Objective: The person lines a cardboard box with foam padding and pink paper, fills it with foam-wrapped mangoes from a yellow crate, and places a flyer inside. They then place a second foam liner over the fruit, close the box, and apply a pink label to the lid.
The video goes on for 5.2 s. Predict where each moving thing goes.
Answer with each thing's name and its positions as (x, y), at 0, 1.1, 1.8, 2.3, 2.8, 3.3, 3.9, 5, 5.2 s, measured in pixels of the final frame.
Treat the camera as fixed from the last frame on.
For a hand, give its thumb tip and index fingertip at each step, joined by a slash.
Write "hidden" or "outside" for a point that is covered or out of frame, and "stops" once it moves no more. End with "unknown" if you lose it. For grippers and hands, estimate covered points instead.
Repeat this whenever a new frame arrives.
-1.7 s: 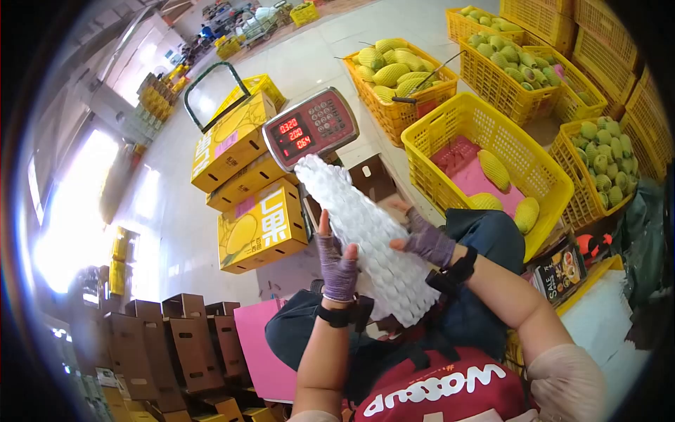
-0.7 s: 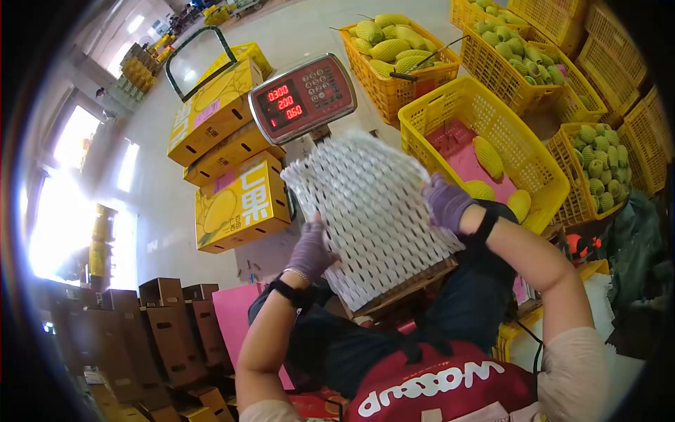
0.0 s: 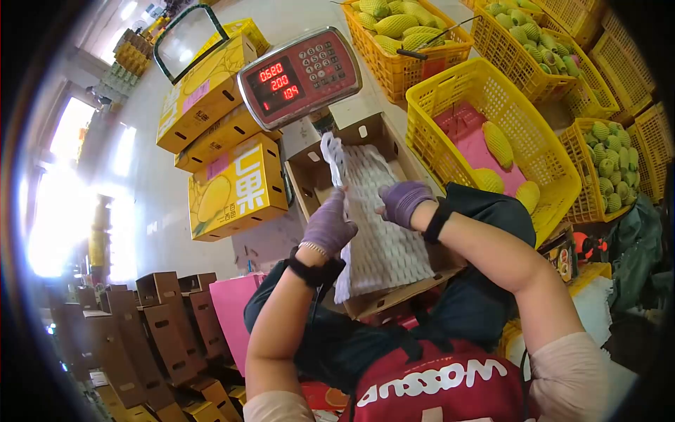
white foam net liner: (374, 224) (375, 217) (360, 227) (359, 226) (360, 226) (360, 226) (360, 226) hidden hidden
pink paper sheet: (234, 316) (234, 316) (234, 316) (234, 316) (241, 329) (242, 326) (219, 237) (342, 204) (348, 211)
left hand: (349, 223)/(343, 189) (379, 242)/(374, 198) (362, 244)/(365, 212) (239, 263)/(232, 250) (244, 281)/(241, 281) (248, 279)/(244, 283) (231, 310)/(232, 303) (330, 278)/(332, 271) (345, 275)/(340, 264)
right hand: (378, 212)/(389, 198) (412, 231)/(409, 226) (402, 219)/(399, 209) (387, 249)/(382, 222) (378, 245)/(367, 225) (362, 231)/(351, 205) (359, 214)/(358, 191) (407, 232)/(405, 228) (404, 243)/(402, 239)

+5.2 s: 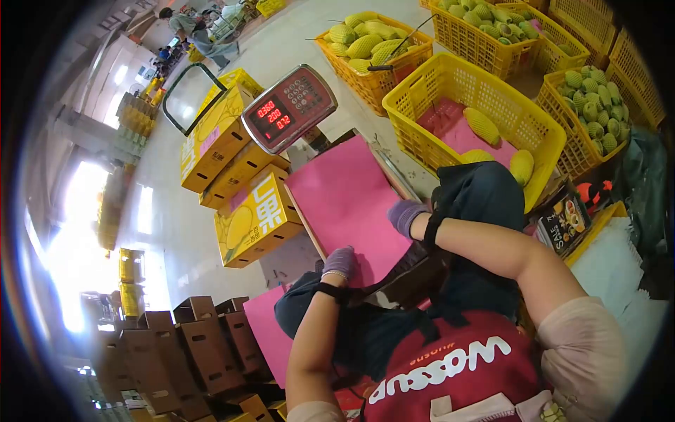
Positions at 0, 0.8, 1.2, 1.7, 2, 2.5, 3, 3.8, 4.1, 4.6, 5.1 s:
pink paper sheet: (350, 209) (371, 216) (363, 212) stops
large green mango in yellow net: (477, 157) (477, 157) (477, 157) (477, 157) (469, 159) (467, 147) (468, 149) (475, 111) (482, 82) (472, 97) (469, 143)
left hand: (355, 261)/(350, 254) (352, 224)/(335, 201) (322, 240)/(306, 228) (319, 239)/(307, 226) (327, 235)/(305, 227) (313, 245)/(299, 230) (323, 237)/(302, 231) (328, 231)/(307, 225) (367, 187)/(333, 169) (468, 129)/(416, 83) (373, 165)/(358, 165)
right hand: (399, 221)/(398, 219) (531, 148)/(533, 142) (505, 205)/(504, 198) (497, 151)/(500, 145) (474, 177)/(463, 153) (463, 171)/(468, 169) (459, 153)/(486, 143) (493, 117)/(483, 113) (515, 106)/(482, 82) (496, 93)/(462, 76) (480, 133)/(473, 138)

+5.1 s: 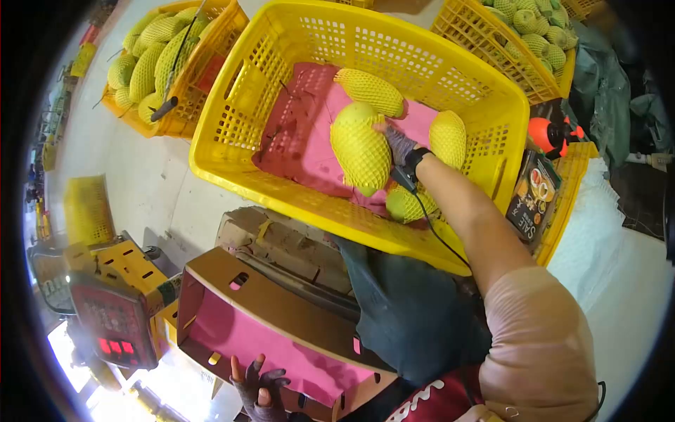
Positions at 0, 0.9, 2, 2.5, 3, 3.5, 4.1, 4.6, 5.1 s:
yellow crate with pink lining: (359, 132) (359, 132) (359, 132) (359, 132) (359, 132) (359, 132) (362, 117) (328, 124) (335, 118)
long-stemmed mango in yellow net: (371, 92) (342, 97) (294, 366) (297, 382) (305, 382) stops
plump mango in yellow net: (447, 139) (447, 139) (418, 136) (442, 227) (330, 383) (338, 377) stops
left hand: (260, 390)/(236, 356) (262, 364)/(245, 323) (306, 389)/(270, 361) (309, 391)/(272, 371) (317, 388)/(285, 369) (314, 398)/(287, 383) outside (230, 213)/(223, 211) (283, 189)/(285, 191)
right hand: (373, 124)/(363, 127) (349, 111)/(346, 98) (404, 124)/(434, 111) (538, 231)/(441, 193) (324, 412)/(328, 376) (345, 405)/(351, 388) (470, 199)/(471, 194) (485, 178)/(490, 172) (494, 119)/(494, 115)

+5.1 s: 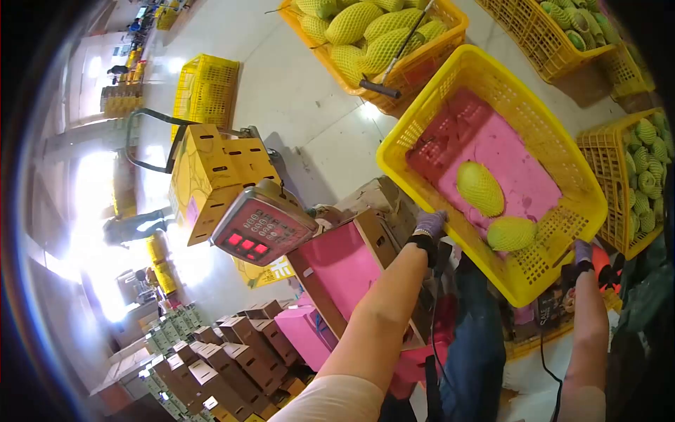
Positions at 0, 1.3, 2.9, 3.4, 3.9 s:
yellow crate with pink lining: (491, 174) (249, 32) (275, 96) (296, 107) (296, 107)
left hand: (444, 210)/(442, 209) (97, 150)/(106, 135) (172, 81)/(172, 77) (151, 178)/(157, 161) (324, 348)/(333, 341)
right hand: (575, 239)/(578, 236) (455, 27)/outside (280, 114)/(293, 115) (446, 80)/(445, 70) (383, 71)/(382, 70)

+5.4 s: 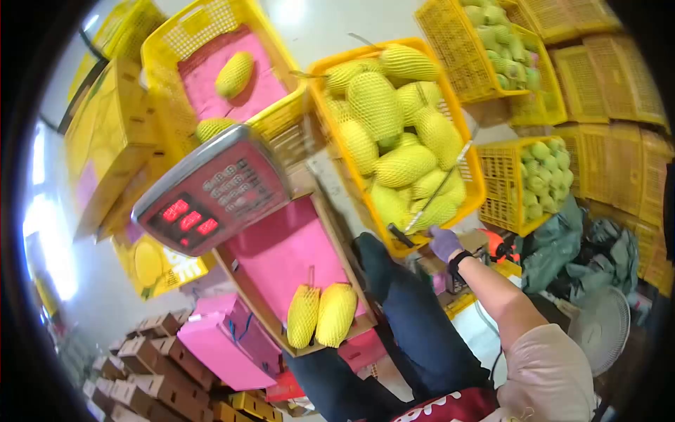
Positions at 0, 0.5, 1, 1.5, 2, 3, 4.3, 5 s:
metal hook with black handle: (440, 188) (467, 171) (468, 95) (433, 84) stops
mango in yellow net: (439, 136) (439, 136) (433, 126) (427, 116) (433, 242) (279, 293) stops
green-tipped mango in yellow net: (432, 213) (432, 213) (432, 213) (432, 213) (432, 213) (432, 213) (448, 243) (248, 252)
left hand: outside/(365, 420) (357, 413)/(354, 403) (359, 402)/(356, 394) (333, 367)/(334, 362) (317, 398)/(314, 390) (289, 308)/(275, 283) (363, 339)/(353, 309) (268, 288)/(247, 264)
right hand: (431, 234)/(433, 229) (442, 219)/(443, 219) (443, 107)/(443, 111) (423, 136)/(438, 111) (463, 273)/(455, 232) (351, 341)/(344, 338) (474, 266)/(464, 243) (382, 189)/(375, 171)

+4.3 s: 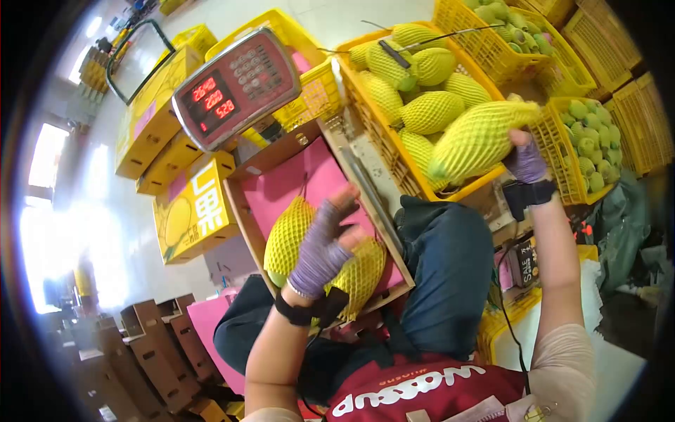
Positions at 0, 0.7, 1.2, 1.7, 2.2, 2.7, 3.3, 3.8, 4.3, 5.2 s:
green-tipped mango in yellow net: (480, 139) (265, 182) (274, 192) (270, 198) stops
mango in yellow net: (430, 111) (437, 107) (440, 105) (385, 232) (340, 211) (334, 221) (335, 223) (335, 223) (335, 223) (336, 230)
mango in yellow net: (382, 97) (382, 97) (382, 97) (382, 97) (382, 97) (378, 90) (398, 89) (310, 171) (301, 181) (301, 181)
left hand: (360, 231)/(350, 187) (269, 198)/(252, 162) (278, 214)/(263, 175) (337, 231)/(373, 204) (349, 230)/(318, 195) (315, 248)/(293, 219) (291, 230)/(270, 199) (315, 168)/(295, 145) (263, 312)/(246, 294) (317, 306)/(301, 278)
right hand: (510, 129)/(490, 115) (406, 124)/(397, 109) (414, 105)/(413, 101) (394, 136)/(389, 147) (427, 119)/(429, 108) (374, 100)/(397, 95) (411, 82)/(397, 93) (370, 157)/(357, 146) (393, 308)/(388, 294) (329, 244)/(309, 241)

